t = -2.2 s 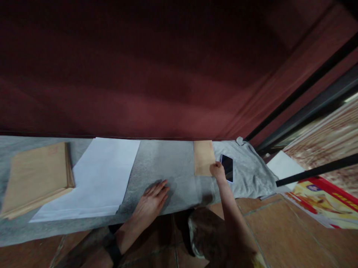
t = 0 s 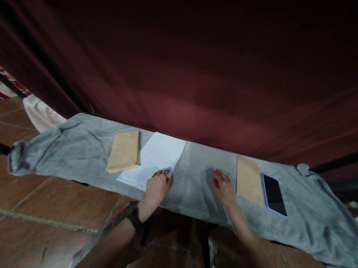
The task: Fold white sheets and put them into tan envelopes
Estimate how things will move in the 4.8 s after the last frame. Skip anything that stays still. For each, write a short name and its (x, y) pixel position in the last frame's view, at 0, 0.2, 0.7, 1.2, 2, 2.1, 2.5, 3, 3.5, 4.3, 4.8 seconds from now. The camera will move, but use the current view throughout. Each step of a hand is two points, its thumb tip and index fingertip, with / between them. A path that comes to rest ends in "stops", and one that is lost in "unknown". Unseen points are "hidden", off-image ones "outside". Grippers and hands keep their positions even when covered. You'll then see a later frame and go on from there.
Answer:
white paper sheet: (156, 159) (157, 161) (163, 162) (170, 164) (214, 174) (213, 174) (209, 174) stops
left hand: (165, 177)/(167, 175) (171, 178)/(174, 177) (176, 176)/(179, 172) (188, 182)/(190, 177) (183, 178)/(187, 172) (181, 177)/(185, 172) (192, 180)/(192, 171) (200, 185)/(198, 173) (202, 187)/(203, 174) (203, 173)/(202, 163) (206, 159)/(207, 152)
right hand: (216, 181)/(212, 173) (204, 177)/(201, 172) (191, 173)/(187, 172) (193, 171)/(190, 174) (231, 179)/(230, 178) (228, 181)/(225, 178) (224, 185)/(221, 181) (227, 181)/(229, 175) (206, 183)/(207, 173) (213, 170)/(215, 164) (208, 159)/(209, 154)

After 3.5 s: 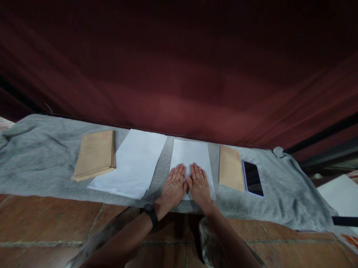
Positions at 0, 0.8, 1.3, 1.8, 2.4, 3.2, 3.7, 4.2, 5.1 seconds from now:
white paper sheet: (191, 167) (191, 167) (191, 167) (191, 167) (191, 170) (189, 174) stops
left hand: (184, 182)/(186, 169) (185, 168)/(184, 158) (189, 153)/(190, 146) (181, 150)/(177, 143) (178, 173)/(177, 163) (184, 165)/(182, 155) (186, 160)/(189, 151) (182, 156)/(178, 148) (182, 177)/(185, 164)
right hand: (188, 178)/(190, 167) (195, 164)/(198, 157) (191, 154)/(193, 148) (204, 155)/(208, 150) (207, 170)/(205, 165) (207, 173)/(205, 168) (185, 156)/(187, 150) (194, 157)/(199, 150) (187, 177)/(191, 165)

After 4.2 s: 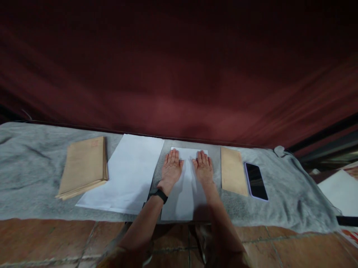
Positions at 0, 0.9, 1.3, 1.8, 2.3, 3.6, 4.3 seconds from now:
left hand: (181, 161)/(177, 152) (183, 185)/(185, 170) (179, 183)/(175, 169) (185, 203)/(190, 186) (180, 203)/(174, 184) (188, 161)/(188, 151) (175, 166)/(170, 155)
right hand: (195, 161)/(199, 153) (188, 185)/(191, 171) (198, 183)/(202, 170) (184, 199)/(185, 183) (198, 199)/(201, 183) (192, 159)/(195, 152) (199, 167)/(204, 158)

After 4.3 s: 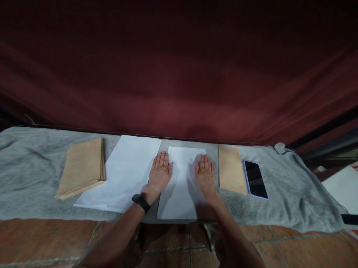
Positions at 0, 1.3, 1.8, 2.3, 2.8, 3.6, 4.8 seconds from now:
white paper sheet: (186, 179) (186, 179) (186, 179) (186, 179) (186, 179) (187, 179) (185, 168)
left hand: (171, 165)/(167, 155) (181, 203)/(184, 186) (175, 193)/(169, 177) (185, 179)/(188, 166) (183, 165)/(183, 155) (166, 166)/(166, 158) (164, 177)/(164, 176)
right hand: (196, 166)/(201, 157) (186, 200)/(187, 183) (195, 192)/(200, 177) (187, 177)/(186, 165) (187, 163)/(191, 155) (206, 165)/(208, 161) (210, 176)/(208, 171)

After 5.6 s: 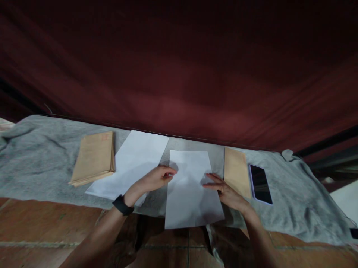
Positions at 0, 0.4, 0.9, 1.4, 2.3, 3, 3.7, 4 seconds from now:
left hand: (172, 177)/(178, 175) (197, 180)/(199, 167) (186, 167)/(188, 157) (179, 163)/(177, 153) (183, 194)/(183, 177) (164, 206)/(184, 194) (171, 178)/(167, 185) (171, 176)/(168, 182)
right hand: (213, 195)/(204, 188) (217, 186)/(207, 183) (187, 164)/(188, 156) (199, 163)/(204, 154) (201, 189)/(203, 175) (219, 190)/(206, 181) (214, 184)/(210, 183) (213, 180)/(214, 186)

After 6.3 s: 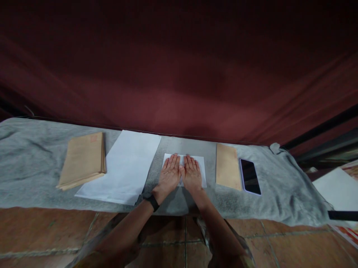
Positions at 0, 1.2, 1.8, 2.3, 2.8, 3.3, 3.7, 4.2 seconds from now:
left hand: (178, 169)/(179, 158) (179, 180)/(182, 167) (175, 172)/(170, 160) (181, 169)/(183, 158) (178, 167)/(175, 156) (175, 169)/(169, 157) (173, 172)/(168, 158) (179, 182)/(180, 169)
right hand: (182, 167)/(184, 158) (182, 177)/(185, 165) (191, 172)/(197, 162) (183, 165)/(184, 157) (187, 167)/(192, 157) (193, 170)/(201, 160) (194, 173)/(203, 161) (183, 180)/(189, 167)

